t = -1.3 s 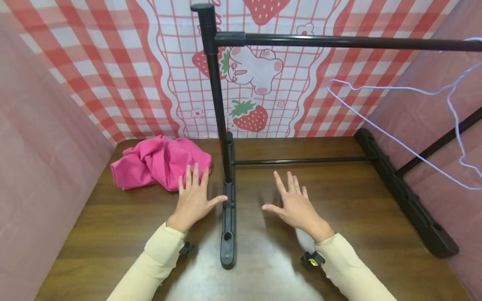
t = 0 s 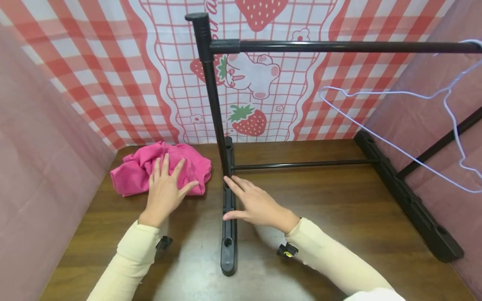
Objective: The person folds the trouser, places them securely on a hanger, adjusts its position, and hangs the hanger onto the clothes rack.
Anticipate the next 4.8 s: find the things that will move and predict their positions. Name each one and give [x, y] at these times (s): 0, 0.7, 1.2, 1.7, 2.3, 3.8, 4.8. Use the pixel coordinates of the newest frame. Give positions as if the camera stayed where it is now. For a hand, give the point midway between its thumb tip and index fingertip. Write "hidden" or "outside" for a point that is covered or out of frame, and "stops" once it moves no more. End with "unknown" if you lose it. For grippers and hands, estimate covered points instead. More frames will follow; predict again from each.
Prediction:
pink trousers: [160, 167] [160, 167] [160, 167] [160, 167] [167, 169] [169, 173] [164, 178]
left hand: [196, 171] [170, 160] [158, 158] [159, 155] [162, 160] [158, 166] [150, 165]
right hand: [229, 195] [203, 192] [195, 183] [197, 177] [200, 178] [200, 191] [200, 191]

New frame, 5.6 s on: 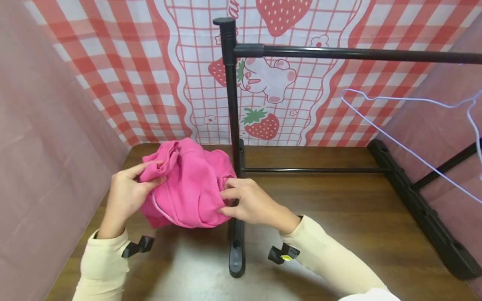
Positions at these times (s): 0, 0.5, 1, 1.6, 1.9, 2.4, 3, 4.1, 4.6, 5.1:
pink trousers: [188, 184] [209, 199] [236, 215] [236, 224] [237, 224] [238, 225] [238, 223] [239, 226] [254, 226] [256, 229]
left hand: [165, 170] [187, 184] [218, 200] [218, 209] [215, 208] [208, 205] [203, 200] [191, 195] [174, 185] [185, 187]
right hand: [223, 207] [252, 227] [277, 242] [274, 252] [282, 240] [287, 211] [280, 210] [281, 209] [318, 196] [314, 198]

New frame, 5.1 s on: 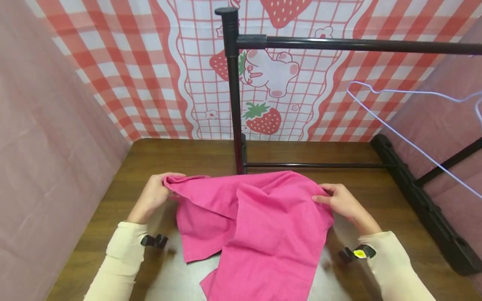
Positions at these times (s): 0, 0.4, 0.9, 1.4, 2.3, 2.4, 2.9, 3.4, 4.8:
pink trousers: [258, 224] [256, 225] [253, 223] [255, 214] [262, 216] [266, 208] [264, 196] stops
left hand: [187, 182] [185, 182] [185, 183] [186, 183] [178, 177] stops
right hand: [316, 193] [301, 194] [262, 229] [245, 249] [304, 188] [312, 184] [320, 186] [295, 235] [331, 211]

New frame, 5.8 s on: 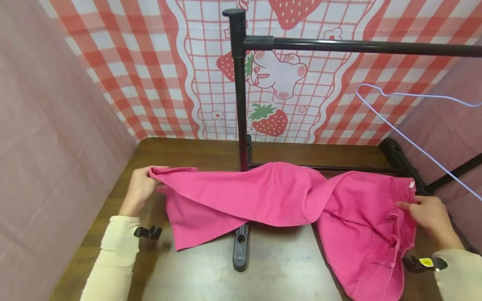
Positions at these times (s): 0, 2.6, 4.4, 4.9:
pink trousers: [282, 197] [297, 192] stops
left hand: [171, 172] [171, 180] [154, 177] [146, 177]
right hand: [406, 200] [435, 195] unknown

